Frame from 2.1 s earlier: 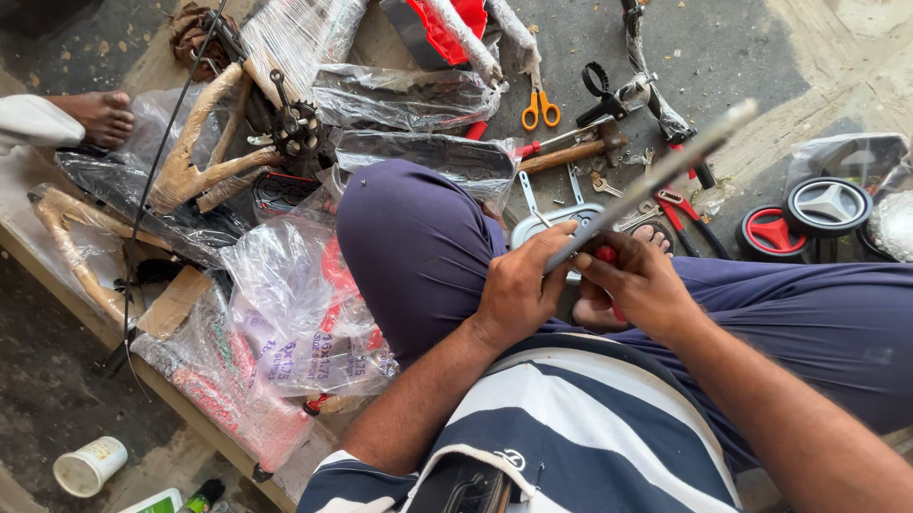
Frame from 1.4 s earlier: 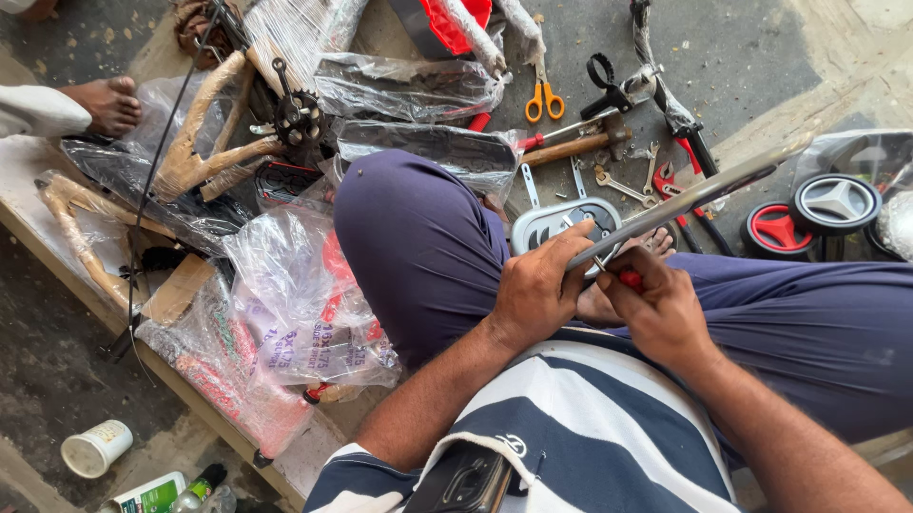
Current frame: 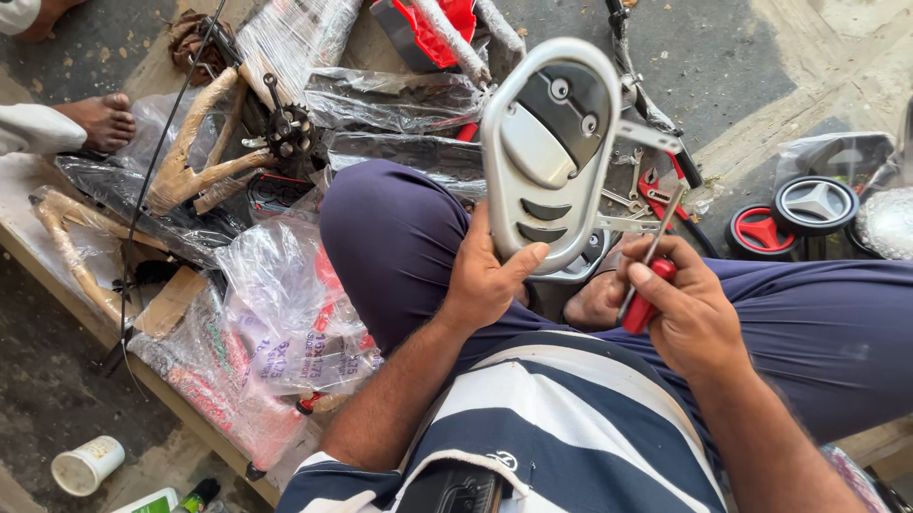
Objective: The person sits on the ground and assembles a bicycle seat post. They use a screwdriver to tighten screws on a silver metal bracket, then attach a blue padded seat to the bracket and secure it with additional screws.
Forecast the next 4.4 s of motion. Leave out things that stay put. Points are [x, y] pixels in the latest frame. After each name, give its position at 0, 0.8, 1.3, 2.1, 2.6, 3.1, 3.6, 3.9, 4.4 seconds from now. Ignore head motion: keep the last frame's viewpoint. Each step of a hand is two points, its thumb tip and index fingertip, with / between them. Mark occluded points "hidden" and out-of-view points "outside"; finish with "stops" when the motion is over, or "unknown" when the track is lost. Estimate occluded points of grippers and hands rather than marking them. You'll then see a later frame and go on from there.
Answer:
silver oval side guard with black face design and metal brackets: [551, 150] [532, 147] [538, 145] [555, 129] [544, 62] [554, 72] [235, 26] [339, 170] [339, 170]
silver oval side guard with black face design and metal brackets: [582, 256] [582, 256] [582, 256] [582, 256] [582, 256] [541, 251] [674, 108] [688, 123] [328, 319]
red-handled screwdriver: [651, 278] [625, 269] [578, 261] [616, 225] [592, 224] [554, 220] [728, 88] [694, 94] [518, 136]
left hand: [540, 245]/[517, 186] [499, 198]/[518, 210] [501, 199]/[518, 209] [519, 183]/[519, 159] [487, 156]/[431, 69] [481, 156]/[467, 95] [262, 128]/[213, 97] [353, 245]/[338, 241] [470, 245]/[469, 180]
right hand: [640, 269]/[630, 251] [609, 282]/[612, 236] [586, 285]/[592, 252] [621, 245]/[620, 210] [589, 244]/[596, 218] [554, 236]/[555, 223] [700, 117]/[713, 102] [666, 128]/[670, 111] [534, 166]/[522, 136]

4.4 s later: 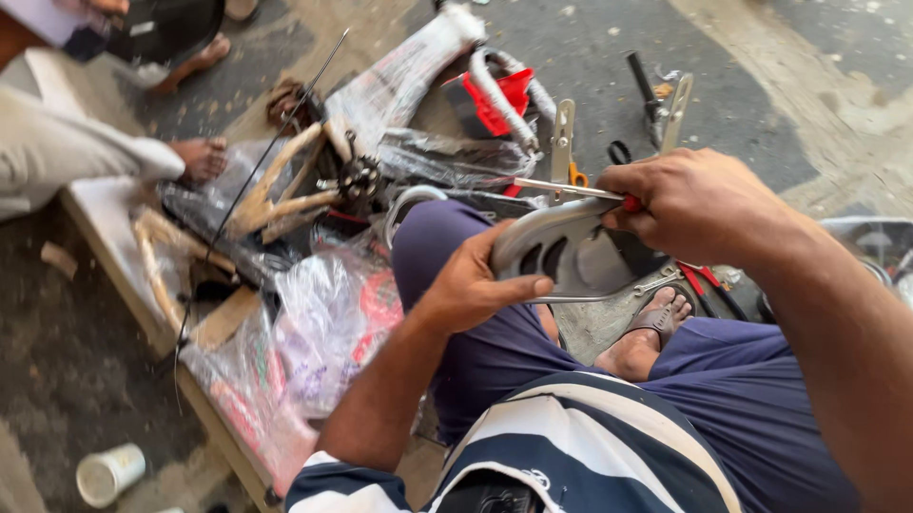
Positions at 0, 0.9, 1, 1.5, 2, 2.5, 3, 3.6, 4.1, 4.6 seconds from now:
silver oval side guard with black face design and metal brackets: [582, 252] [398, 267] [405, 266] [423, 257] [432, 258] [420, 272] [381, 287] [417, 282] [436, 287] [490, 271]
red-handled screwdriver: [599, 195] [523, 324] [521, 326] [511, 327] [518, 329] [576, 284] [585, 244] [610, 236] [618, 226] [669, 224]
left hand: [544, 285]/[547, 228] [448, 315]/[435, 287] [446, 315]/[435, 286] [453, 313]/[444, 293] [453, 306]/[442, 286] [439, 311]/[428, 281] [438, 320]/[427, 282] [458, 315]/[438, 278] [468, 310]/[445, 283] [492, 306]/[494, 278]
right hand: [613, 223]/[602, 196] [559, 361]/[538, 324] [557, 359]/[532, 328] [544, 365]/[516, 325] [556, 373]/[522, 324] [582, 310]/[566, 268] [563, 276]/[563, 245] [587, 276]/[583, 240] [593, 277]/[593, 239] [650, 262]/[647, 232]

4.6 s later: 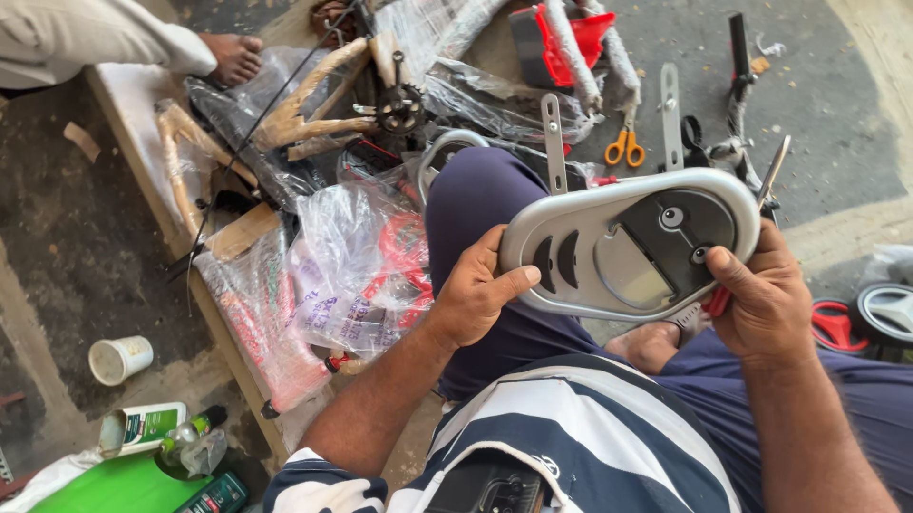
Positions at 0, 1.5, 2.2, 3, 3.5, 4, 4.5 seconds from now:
silver oval side guard with black face design and metal brackets: [629, 245] [571, 249] [557, 249] [560, 242] [559, 240] [558, 235] [554, 222]
red-handled screwdriver: [753, 214] [576, 312] [570, 304] [571, 310] [568, 304] [565, 294] [558, 298]
left hand: [536, 272]/[542, 242] [505, 283]/[503, 248] [505, 281]/[500, 249] [500, 281]/[493, 260] [503, 278]/[494, 257] [497, 272]/[488, 254] [493, 269]/[484, 250]
right hand: [721, 253]/[722, 219] [602, 358]/[581, 310] [589, 342]/[572, 306] [603, 365]/[567, 303] [600, 360]/[562, 299] [580, 323]/[563, 288] [577, 339]/[558, 293]

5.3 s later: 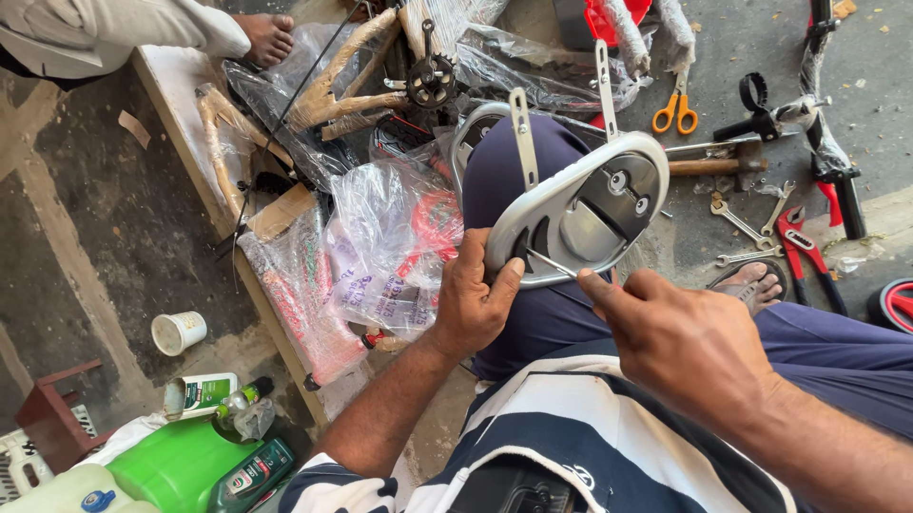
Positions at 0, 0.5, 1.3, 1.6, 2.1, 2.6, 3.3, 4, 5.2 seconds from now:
silver oval side guard with black face design and metal brackets: [578, 212] [614, 225] [558, 173] [574, 185] [595, 187] [607, 213] [617, 241] [663, 212] [671, 204]
red-handled screwdriver: [585, 281] [594, 289] [675, 270] [709, 163] [746, 163] [753, 156] [728, 175] [775, 160] [736, 207]
left hand: [515, 260]/[506, 243] [554, 274]/[536, 252] [495, 225]/[475, 201] [490, 233]/[483, 197] [505, 243]/[495, 215] [496, 220]/[448, 182] [578, 234]/[546, 159] [648, 179]/[641, 135] [615, 202]/[626, 156]
right hand: [613, 326]/[582, 277] [614, 327]/[575, 270] [676, 310]/[691, 257] [672, 183]/[707, 151] [685, 194]/[724, 133] [689, 203]/[718, 137] [674, 224]/[693, 163] [715, 211]/[730, 167] [752, 255]/[749, 192]

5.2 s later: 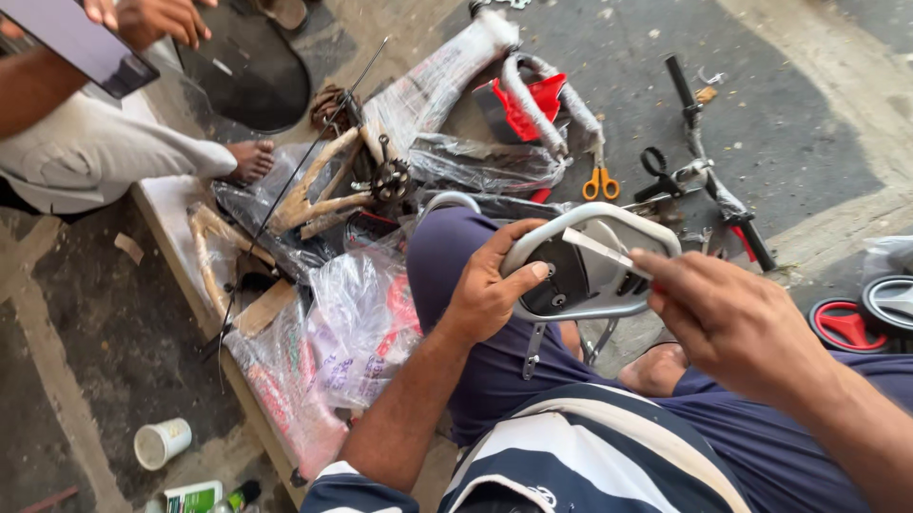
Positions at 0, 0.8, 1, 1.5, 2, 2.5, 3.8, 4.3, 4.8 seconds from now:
silver oval side guard with black face design and metal brackets: [589, 264] [585, 265] [588, 269] [591, 272] [599, 278] [599, 275] [602, 271] [612, 273] [611, 273]
red-handled screwdriver: [631, 264] [610, 276] [610, 274] [611, 279] [611, 288] [606, 292] [603, 292] [604, 293] [600, 299]
right hand: [652, 302]/[638, 250] [609, 374]/[614, 271] [611, 370]/[616, 266] [607, 373]/[615, 272] [620, 356]/[602, 274] [622, 363]/[596, 278] [622, 326]/[595, 276] [629, 342]/[593, 281] [613, 338]/[589, 282]

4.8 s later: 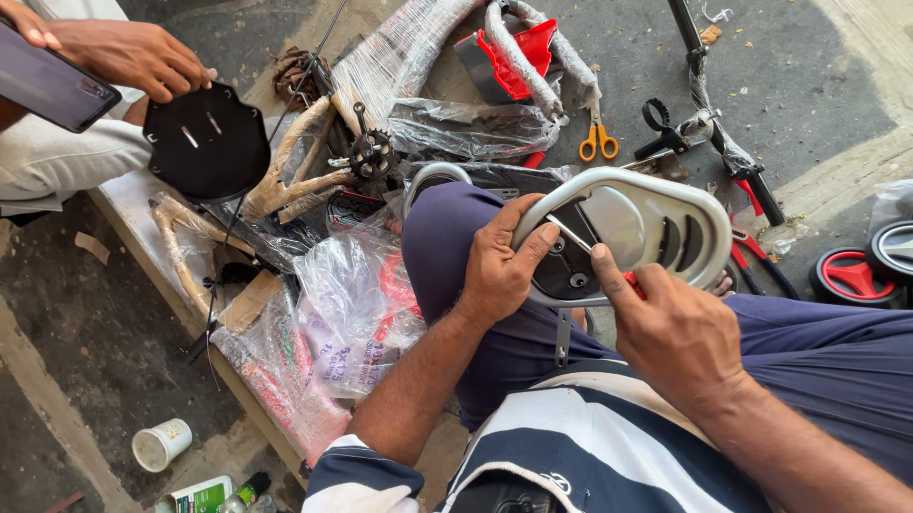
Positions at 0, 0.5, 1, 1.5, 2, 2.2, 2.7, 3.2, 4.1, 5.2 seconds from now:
silver oval side guard with black face design and metal brackets: [621, 235] [601, 234] [606, 233] [602, 257] [601, 257] [603, 247] [637, 231] [625, 209] [632, 207] [641, 218]
red-handled screwdriver: [609, 264] [612, 252] [614, 251] [606, 185] [597, 189] [677, 211] [735, 260] [705, 233] [622, 269] [616, 283]
left hand: [553, 226]/[552, 202] [557, 229]/[554, 204] [556, 222]/[554, 202] [557, 242]/[568, 210] [557, 240]/[566, 211] [547, 241]/[555, 211] [532, 268]/[532, 237] [565, 246]/[553, 214] [563, 234]/[567, 201] [558, 240]/[560, 210]
right hand: [623, 303]/[597, 246] [636, 299]/[602, 242] [639, 307]/[611, 240] [588, 223]/[596, 177] [579, 217]/[586, 174] [636, 228]/[654, 209] [634, 288]/[734, 225] [610, 256]/[727, 181] [642, 309]/[624, 267] [629, 325]/[604, 278]

